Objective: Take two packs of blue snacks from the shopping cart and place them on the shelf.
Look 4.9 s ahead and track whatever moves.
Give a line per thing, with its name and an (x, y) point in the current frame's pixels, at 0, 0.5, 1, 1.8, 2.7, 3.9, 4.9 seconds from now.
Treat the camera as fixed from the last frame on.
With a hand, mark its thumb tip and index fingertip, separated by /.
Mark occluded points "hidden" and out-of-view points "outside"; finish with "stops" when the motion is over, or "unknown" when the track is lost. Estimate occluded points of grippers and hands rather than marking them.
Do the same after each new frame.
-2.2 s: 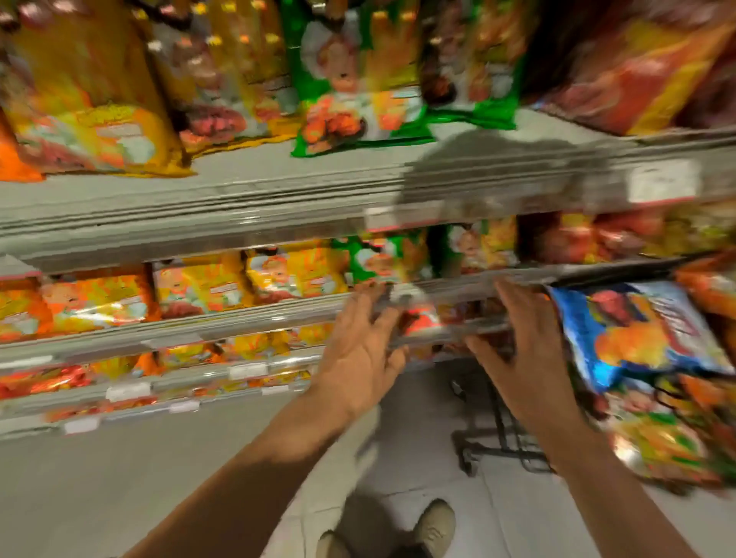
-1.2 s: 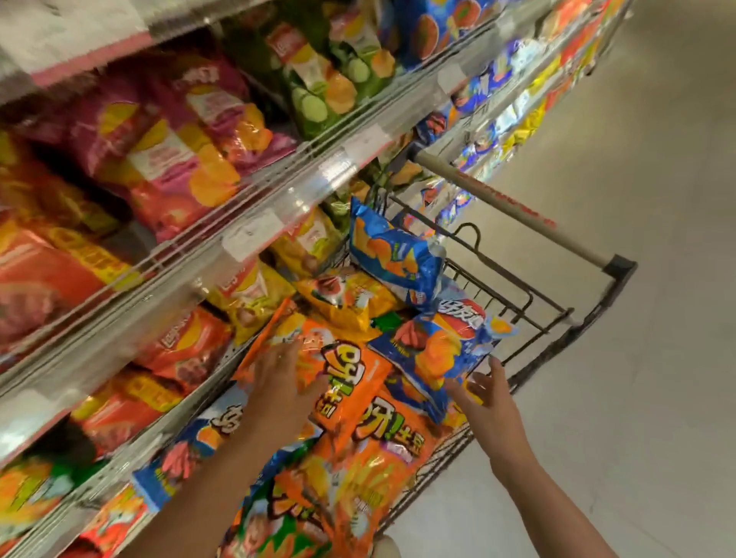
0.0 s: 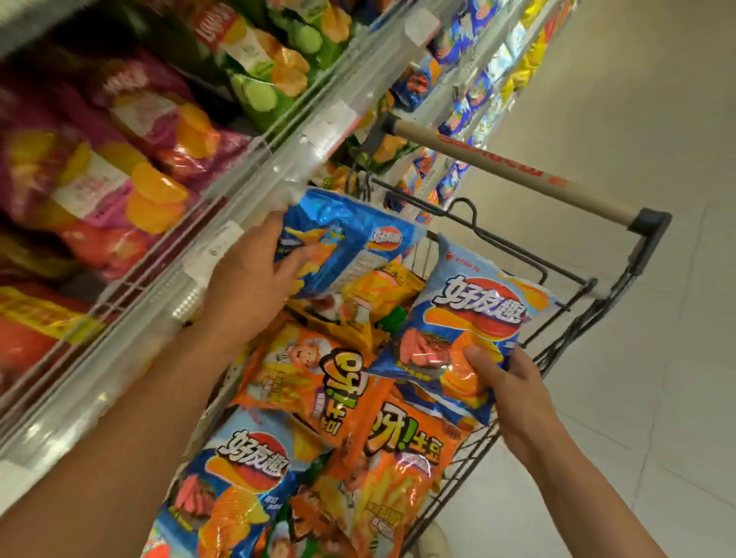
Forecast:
blue chip bag: (343, 242) (281, 399) (278, 390) (247, 489) hidden hidden hidden
blue chip bag: (462, 328) (394, 409) (387, 420) (361, 447) hidden hidden hidden
left hand: (319, 244)/(307, 230) (270, 361)/(235, 336) (280, 443)/(239, 370) (240, 513)/(231, 472) unknown
right hand: (468, 350)/(471, 333) (395, 420)/(409, 384) (397, 433)/(398, 403) (364, 469)/(375, 415) unknown

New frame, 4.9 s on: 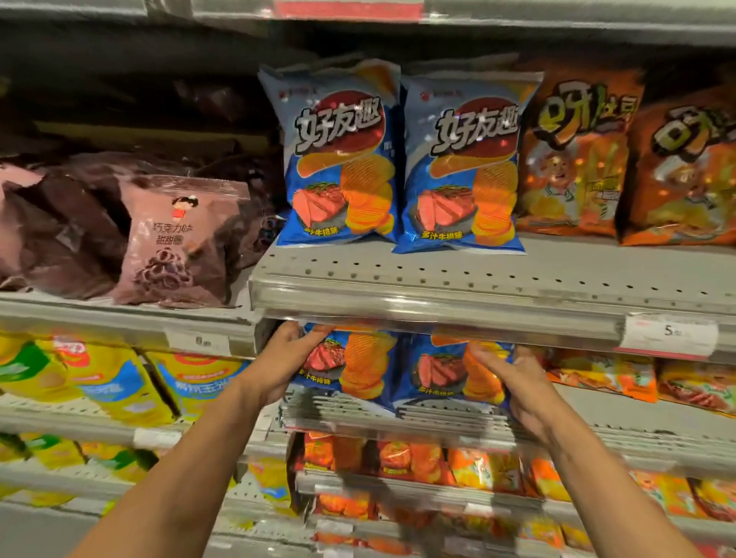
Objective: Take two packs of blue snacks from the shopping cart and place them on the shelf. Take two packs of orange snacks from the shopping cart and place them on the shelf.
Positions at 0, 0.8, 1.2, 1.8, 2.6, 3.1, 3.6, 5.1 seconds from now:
blue chip bag: (454, 368) (438, 370) (441, 371) (451, 366) stops
left hand: (336, 325)/(341, 337) (331, 342)/(323, 342) (342, 364)/(315, 343) (444, 447)/(403, 388) outside outside outside outside
right hand: (470, 353)/(472, 340) (449, 369)/(460, 351) (443, 378)/(470, 357) (488, 402)/(524, 355) outside outside outside outside

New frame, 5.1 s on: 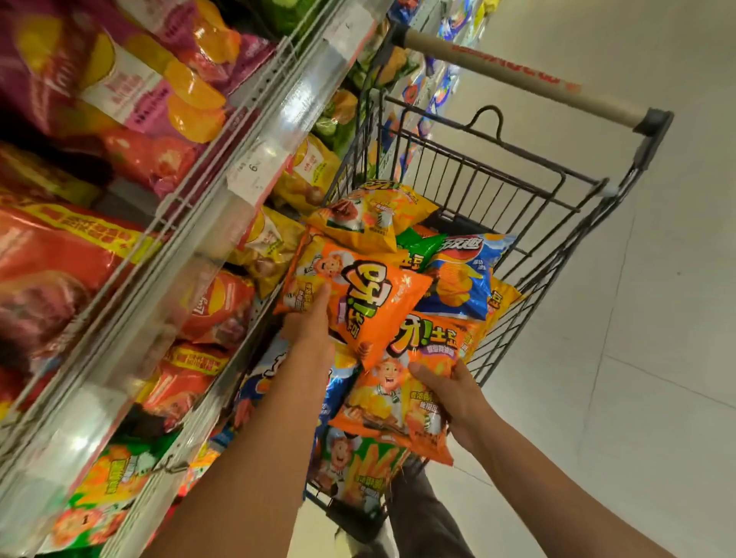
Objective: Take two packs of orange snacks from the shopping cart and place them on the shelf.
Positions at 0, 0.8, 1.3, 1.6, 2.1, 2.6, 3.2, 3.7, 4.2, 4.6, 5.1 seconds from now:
orange potato stick bag: (351, 293) (309, 344) (280, 440) (308, 416) (326, 392) (274, 447) outside outside hidden hidden hidden
orange potato stick bag: (405, 382) (412, 419) (413, 516) (433, 423) (430, 375) (397, 396) outside outside outside hidden hidden
left hand: (331, 283)/(311, 310) (282, 339)/(248, 319) (260, 453)/(279, 438) (305, 436)/(339, 468) (327, 393)/(313, 334) (275, 425)/(233, 396) outside unknown
right hand: (409, 367)/(422, 352) (413, 413)/(428, 379) (414, 513)/(431, 464) (426, 426)/(450, 392) (426, 371)/(440, 344) (397, 396)/(405, 357) outside outside outside unknown

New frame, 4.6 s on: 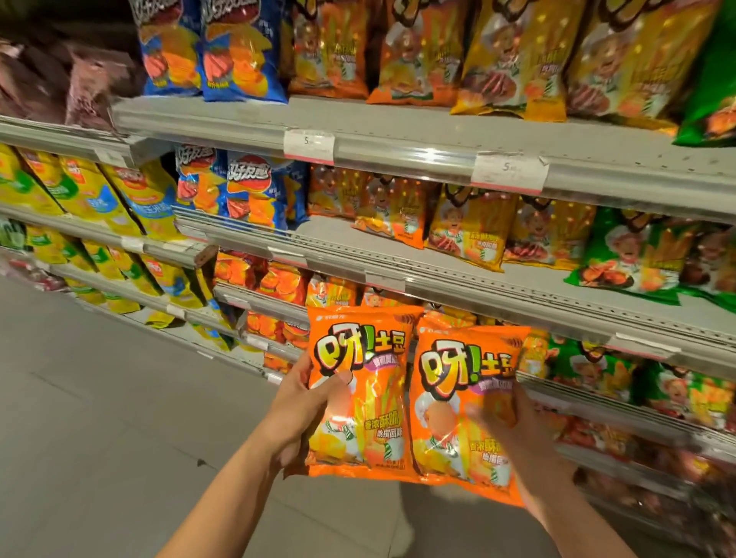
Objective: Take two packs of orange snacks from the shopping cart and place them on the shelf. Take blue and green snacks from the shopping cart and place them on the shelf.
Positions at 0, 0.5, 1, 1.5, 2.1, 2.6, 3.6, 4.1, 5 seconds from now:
orange potato stick bag: (362, 391) (300, 322) (326, 238) (328, 226) (337, 238) (350, 211) stops
orange potato stick bag: (469, 408) (393, 349) (392, 248) (382, 220) (386, 227) (399, 223) stops
left hand: (352, 377)/(346, 347) (274, 298)/(273, 273) (304, 204)/(303, 188) (311, 203)/(304, 198) (322, 205)/(324, 201) (327, 245)/(329, 203) outside outside outside
right hand: (469, 409)/(480, 368) (390, 344)/(421, 323) (393, 243)/(413, 227) (389, 203)/(405, 195) (391, 216)/(401, 205) (393, 236)/(430, 214) outside outside outside

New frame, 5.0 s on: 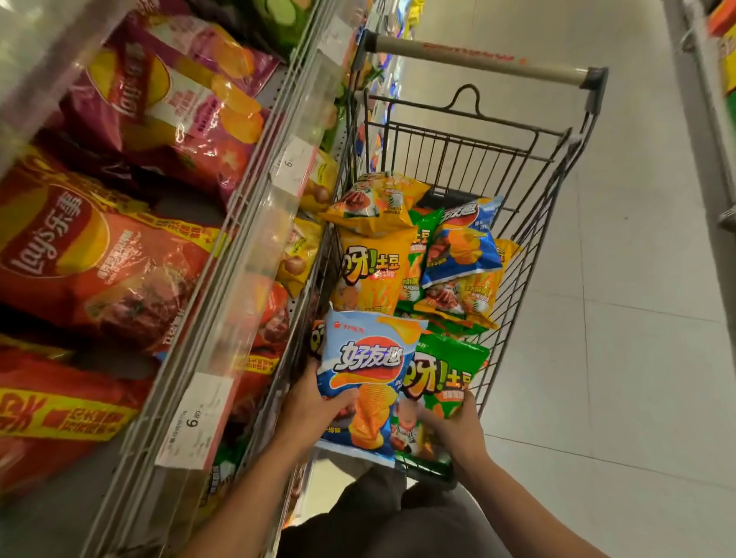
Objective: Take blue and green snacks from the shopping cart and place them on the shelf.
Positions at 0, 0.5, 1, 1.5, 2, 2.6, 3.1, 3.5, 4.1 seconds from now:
blue chip bag: (366, 383) (356, 366) (430, 532) outside outside outside outside outside outside
green potato stick bag: (437, 397) (470, 372) (637, 499) outside outside outside outside outside outside
left hand: (355, 395)/(339, 372) (372, 403)/(339, 376) outside outside unknown
right hand: (411, 411)/(441, 390) (464, 396)/(477, 355) (664, 543)/(632, 449) outside outside outside outside outside outside

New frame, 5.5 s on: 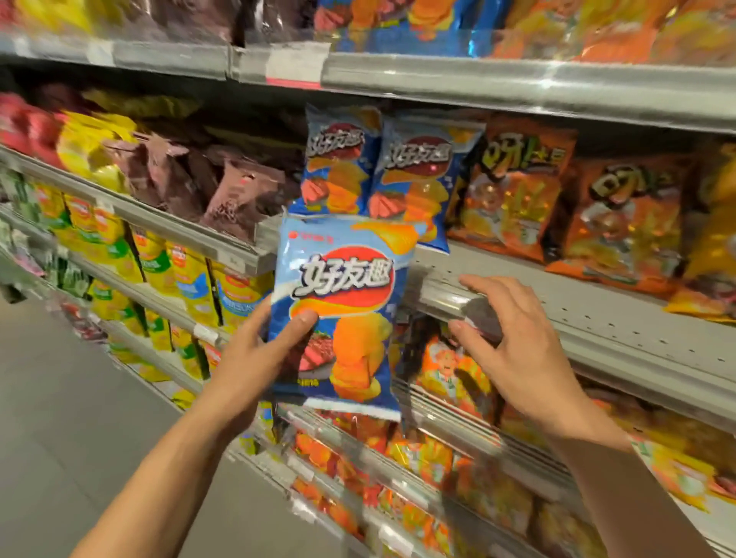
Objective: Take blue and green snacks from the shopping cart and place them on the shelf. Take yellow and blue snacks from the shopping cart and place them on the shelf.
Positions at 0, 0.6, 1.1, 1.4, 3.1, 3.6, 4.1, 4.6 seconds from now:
blue chip bag: (343, 313) (316, 162) (317, 181) (318, 181) hidden hidden hidden hidden
left hand: (310, 310)/(311, 295) (293, 156)/(298, 157) (293, 172)/(306, 181) (293, 170)/(306, 189) outside unknown
right hand: (449, 324)/(456, 282) (341, 260)/(348, 208) (304, 234)/(325, 190) (306, 228)/(333, 194) unknown

